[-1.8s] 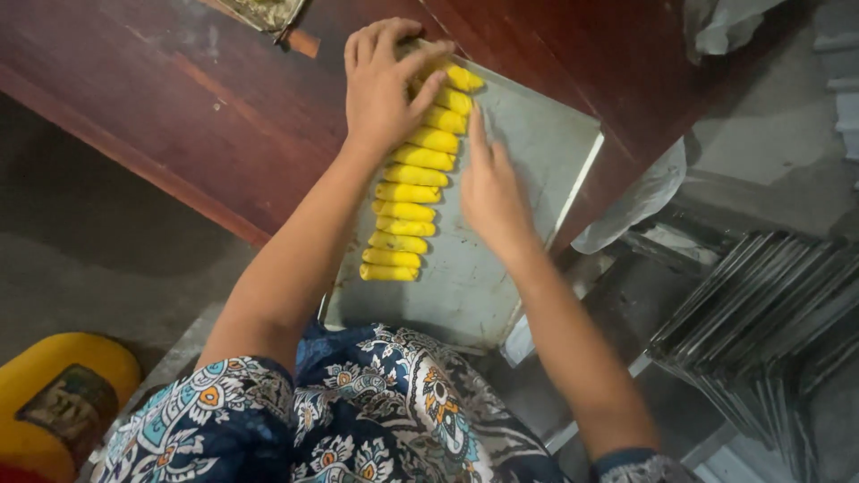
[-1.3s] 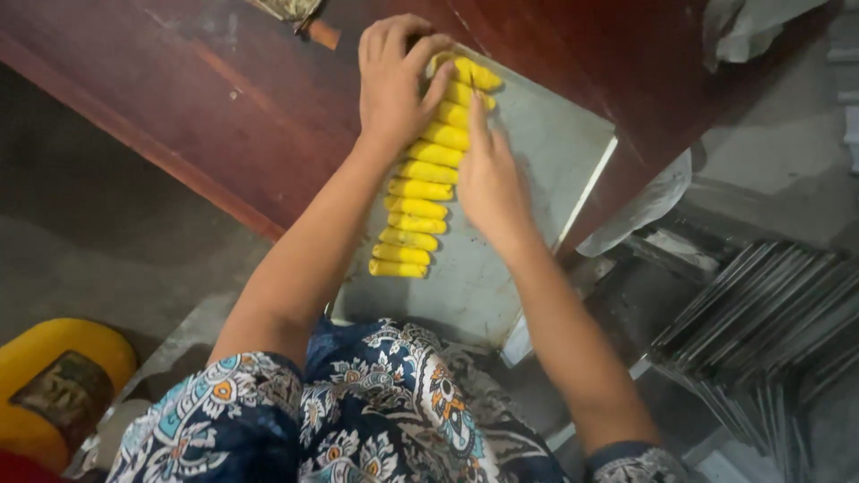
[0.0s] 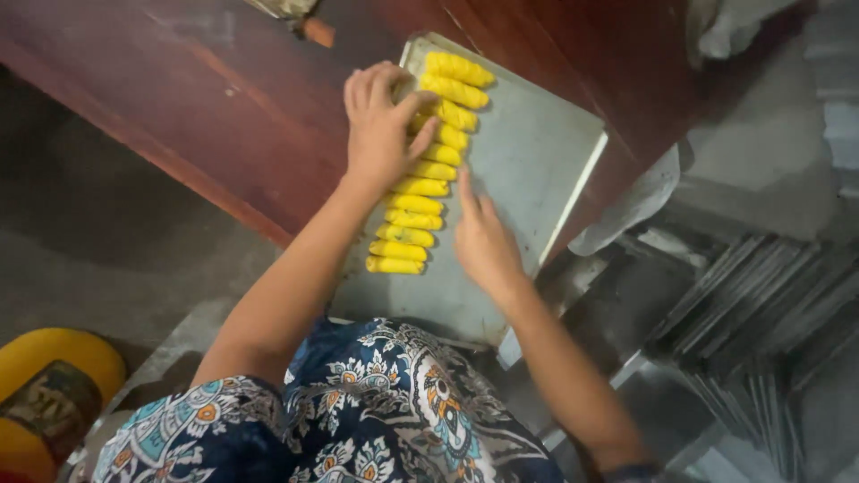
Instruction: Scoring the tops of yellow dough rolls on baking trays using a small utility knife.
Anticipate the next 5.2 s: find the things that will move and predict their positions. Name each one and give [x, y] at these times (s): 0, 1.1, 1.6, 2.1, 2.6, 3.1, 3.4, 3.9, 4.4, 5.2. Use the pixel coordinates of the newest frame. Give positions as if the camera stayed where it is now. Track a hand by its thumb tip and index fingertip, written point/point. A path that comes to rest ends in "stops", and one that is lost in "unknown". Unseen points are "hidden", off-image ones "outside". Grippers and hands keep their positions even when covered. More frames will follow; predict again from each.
small yellow utility knife: [466, 182] [427, 151] [455, 184] [447, 222] [425, 180] [445, 216] [446, 249] [428, 225] [408, 218] [430, 254]
left hand: [434, 124]/[429, 99] [408, 123]/[402, 109] [419, 164]/[417, 144] [407, 163]/[401, 146] [400, 166]/[397, 138] [404, 189]/[402, 167] [409, 201]/[403, 179] [395, 205]/[392, 182] [388, 202]/[385, 181] [404, 242]/[401, 216]
right hand: [463, 223]/[469, 163] [429, 201]/[434, 141] [453, 230]/[459, 179] [449, 250]/[450, 199] [424, 223]/[426, 167] [443, 258]/[449, 205] [446, 285]/[446, 236] [427, 264]/[430, 212] [411, 261]/[413, 214] [428, 291]/[430, 242]

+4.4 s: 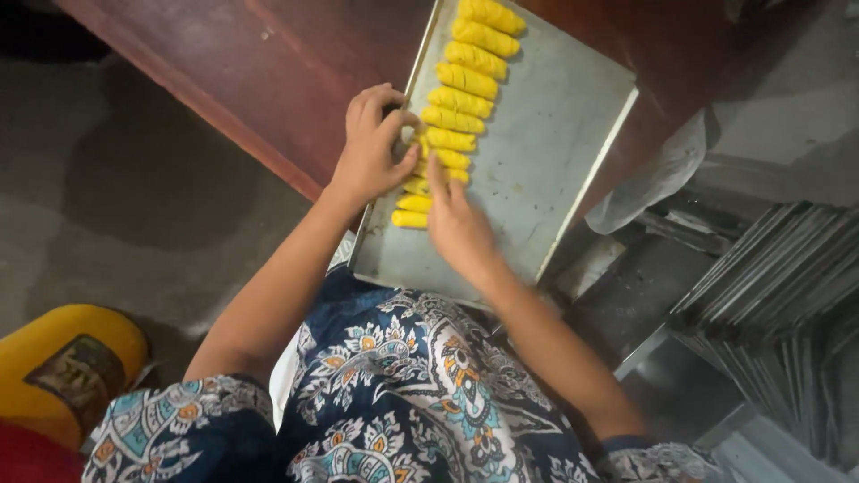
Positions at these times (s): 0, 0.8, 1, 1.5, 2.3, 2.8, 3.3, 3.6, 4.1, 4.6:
metal baking tray with one row of yellow rolls: [491, 153] [491, 153] [491, 153] [491, 153] [491, 153] [491, 153] [491, 153] [491, 153] [494, 165] [481, 186]
small yellow utility knife: [435, 166] [456, 205] [455, 226] [439, 211] [456, 257] [441, 249] [416, 229] [480, 283] [502, 287] [465, 266]
left hand: [415, 149]/[413, 125] [430, 190]/[429, 162] [427, 187]/[425, 163] [410, 186]/[407, 154] [426, 224]/[422, 196] [412, 226]/[410, 197] [398, 222]/[394, 198] [351, 232]/[335, 211] [355, 260]/[354, 241] outside
right hand: [436, 212]/[440, 160] [453, 243]/[456, 190] [457, 259]/[456, 209] [438, 252]/[437, 202] [456, 292]/[454, 248] [441, 284]/[441, 239] [418, 264]/[418, 219] [475, 304]/[476, 271] [492, 307]/[507, 275] [453, 285]/[474, 254]

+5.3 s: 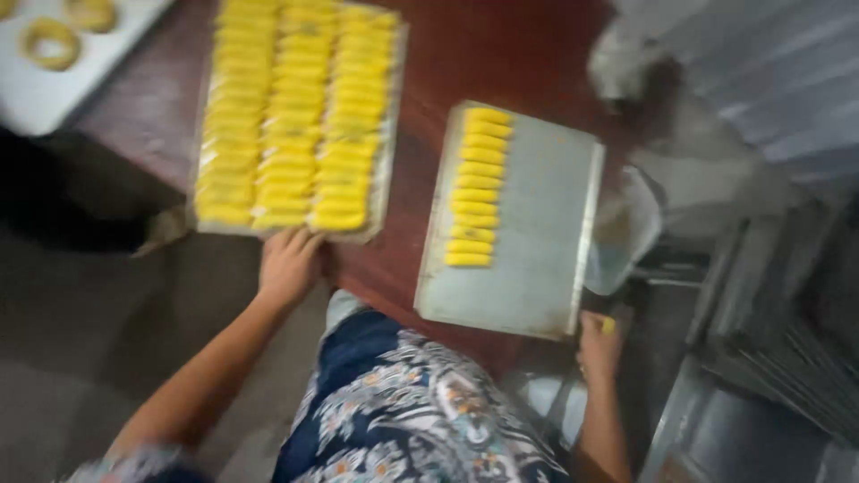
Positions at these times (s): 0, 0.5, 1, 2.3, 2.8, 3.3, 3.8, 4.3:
metal baking tray with one row of yellow rolls: [511, 221] [522, 169] [500, 22] stops
metal baking tray full of yellow rolls: [298, 114] [322, 127] [321, 132] [343, 138] stops
small yellow utility knife: [607, 325] [606, 275] [603, 160] [441, 212] [333, 66] [288, 39] [280, 44] [265, 36]
left hand: [316, 259]/[325, 233] [319, 309]/[303, 284] [200, 233]/[202, 221] [367, 220]/[354, 182] [260, 77]/[246, 46] [267, 33]/[263, 13] [257, 29]/[250, 12] [241, 28]/[233, 10]
right hand: [595, 316]/[590, 320] [587, 268]/[588, 273] [581, 158]/[585, 147] [442, 236]/[440, 199] [341, 107]/[329, 53] [301, 76]/[286, 28] [297, 80]/[273, 35] [283, 71]/[259, 25]

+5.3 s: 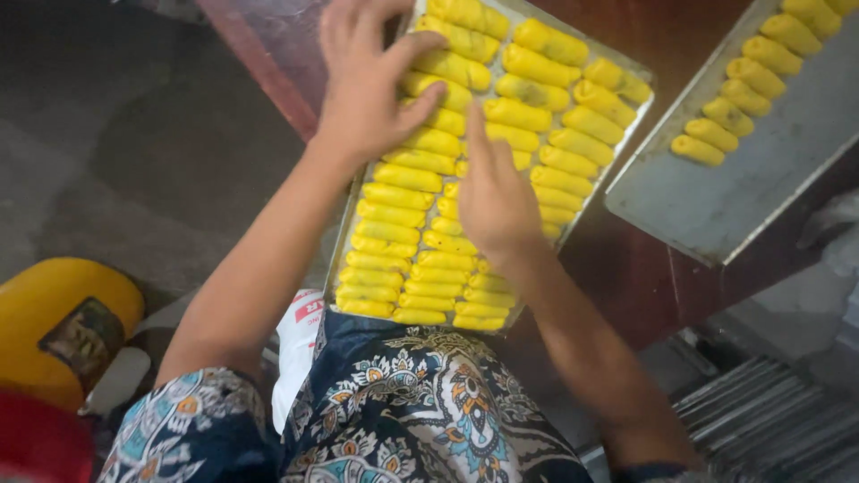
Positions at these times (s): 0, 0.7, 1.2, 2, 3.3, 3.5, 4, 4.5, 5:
small yellow utility knife: [475, 118] [453, 140] [472, 171] [448, 189] [449, 221] [431, 191] [423, 228] [434, 247] [411, 222]
left hand: [435, 93]/[433, 50] [406, 87]/[398, 49] [400, 105]/[394, 75] [400, 143]/[394, 103] [406, 186]/[400, 160] [408, 181]/[400, 150] [382, 179]/[372, 152] [381, 199]/[372, 180] [385, 215]/[377, 190]
right hand: [470, 179]/[478, 107] [459, 194]/[452, 134] [470, 217]/[474, 166] [450, 237]/[449, 180] [449, 267]/[450, 214] [429, 244]/[435, 187] [430, 272]/[422, 222] [437, 289]/[435, 242] [409, 270]/[414, 215]

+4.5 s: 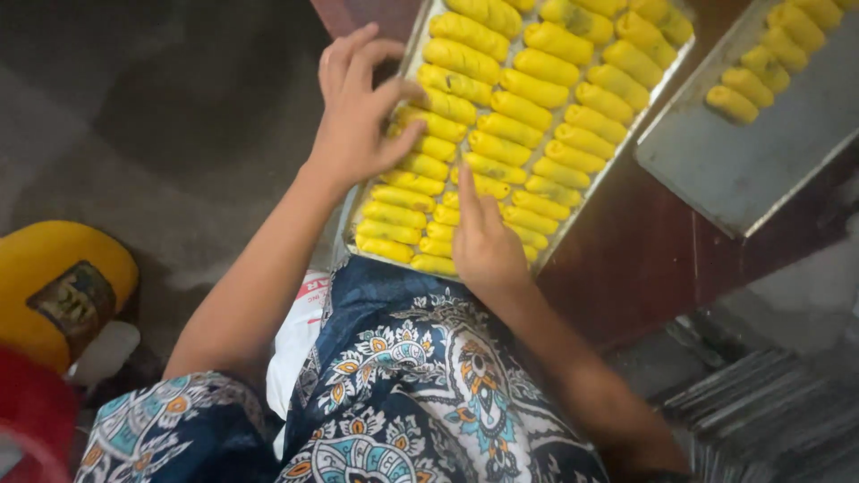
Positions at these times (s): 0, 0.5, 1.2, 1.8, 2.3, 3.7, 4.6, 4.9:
small yellow utility knife: [466, 177] [443, 150] [422, 163] [448, 198] [432, 187] [431, 239] [424, 258] [404, 229]
left hand: [415, 119]/[409, 93] [416, 141]/[412, 109] [391, 137]/[386, 112] [410, 175]/[405, 158] [398, 177]/[397, 152] [372, 171]/[360, 141] [389, 215]/[379, 191] [377, 211]/[369, 191]
right hand: [464, 225]/[468, 169] [436, 204]/[447, 140] [426, 215]/[424, 155] [450, 243]/[448, 189] [437, 235]/[434, 182] [441, 281]/[429, 232] [431, 301]/[425, 251] [415, 266]/[407, 219]

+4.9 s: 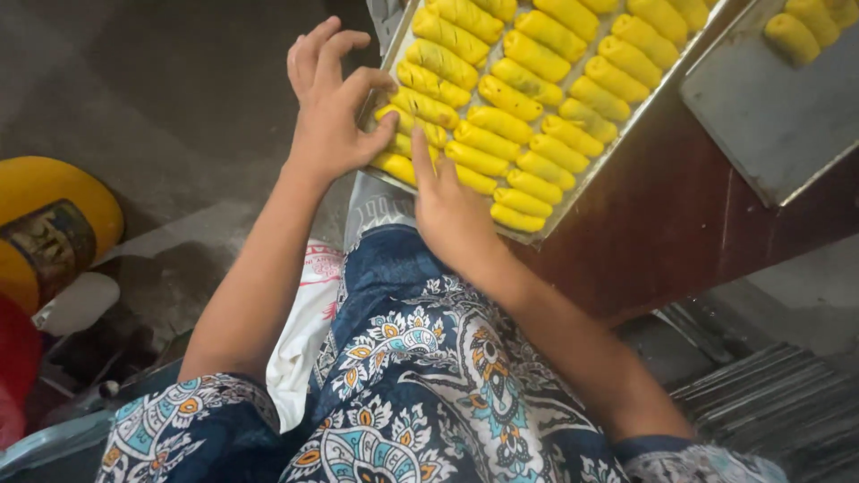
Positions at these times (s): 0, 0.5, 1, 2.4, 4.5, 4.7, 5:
small yellow utility knife: [419, 142] [424, 188] [439, 202] [431, 232] outside outside outside
left hand: [391, 119]/[384, 90] [378, 117]/[367, 102] [400, 160]/[391, 142] [390, 176]/[384, 161] unknown
right hand: [427, 190]/[424, 129] [430, 237]/[423, 175] [441, 250]/[440, 192] [431, 269]/[424, 216] outside outside outside

